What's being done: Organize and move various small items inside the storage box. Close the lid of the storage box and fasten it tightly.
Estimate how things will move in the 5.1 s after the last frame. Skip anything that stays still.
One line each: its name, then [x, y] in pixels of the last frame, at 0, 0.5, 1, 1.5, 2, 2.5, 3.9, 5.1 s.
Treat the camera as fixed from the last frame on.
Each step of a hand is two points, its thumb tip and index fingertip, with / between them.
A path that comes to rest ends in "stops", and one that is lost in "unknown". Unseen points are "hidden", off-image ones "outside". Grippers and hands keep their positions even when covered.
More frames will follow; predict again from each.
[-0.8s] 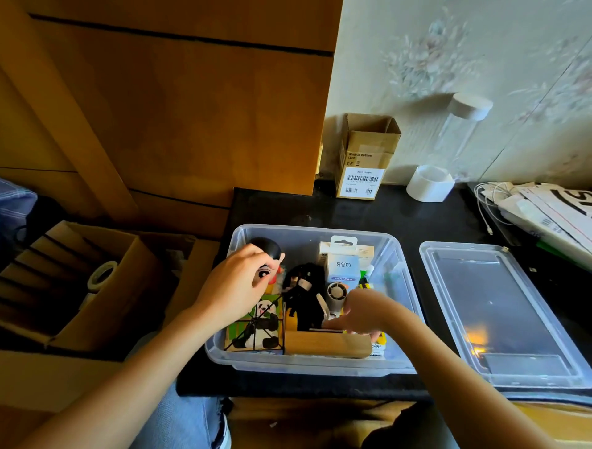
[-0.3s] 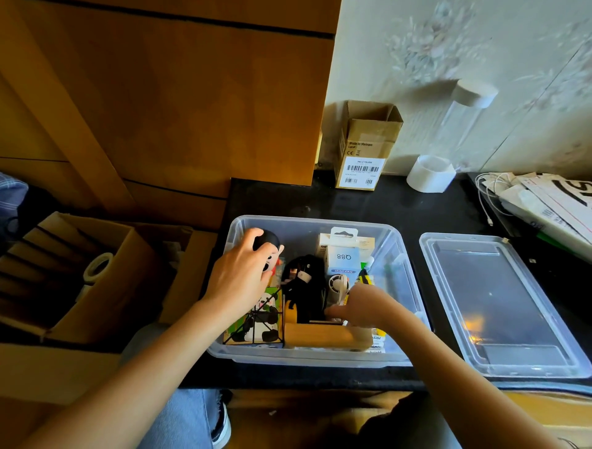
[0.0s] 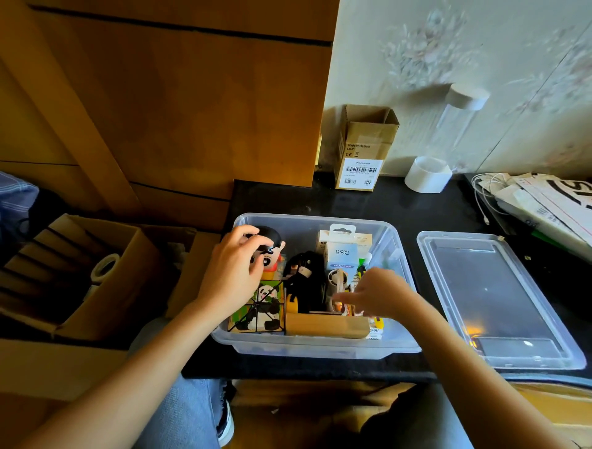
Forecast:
clear plastic lid: [494, 296] [494, 296] [494, 296] [494, 296] [494, 296] [540, 299] [316, 239] [319, 260]
left hand: [259, 258]/[269, 243] [223, 274]/[215, 254] [231, 262]/[228, 248] [333, 265]/[350, 253] [485, 343]/[502, 354] [514, 365]/[537, 323] [226, 243]/[228, 247] [261, 230]/[255, 202]
right hand: [332, 291]/[359, 307] [405, 288]/[412, 272] [407, 273]/[397, 278] [481, 321]/[473, 324] [507, 365]/[495, 380] [561, 339]/[546, 349] [415, 241]/[413, 232] [382, 238]/[396, 214]

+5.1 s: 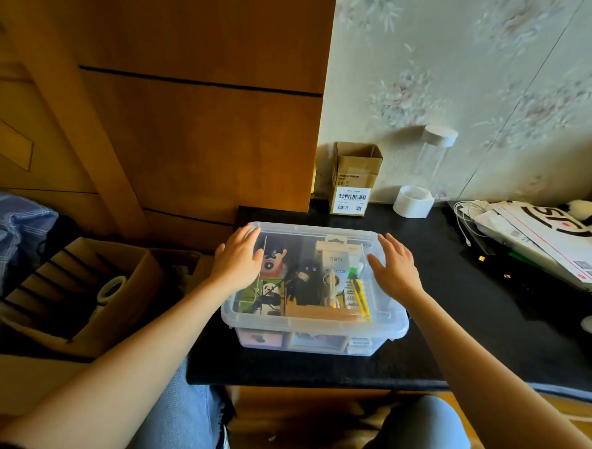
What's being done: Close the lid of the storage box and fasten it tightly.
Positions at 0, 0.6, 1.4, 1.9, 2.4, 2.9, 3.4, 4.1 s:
left hand: [262, 245]/[257, 221] [267, 239]/[258, 220] [246, 251]/[216, 236] [246, 274]/[220, 265] [242, 263]/[228, 263] [241, 263]/[227, 260] [235, 259]/[230, 253] [234, 262]/[229, 254]
right hand: [368, 252]/[380, 232] [358, 247]/[372, 232] [383, 267]/[398, 255] [388, 280]/[384, 298] [388, 281]/[385, 298] [389, 280]/[392, 292] [387, 276]/[388, 269] [400, 284]/[397, 278]

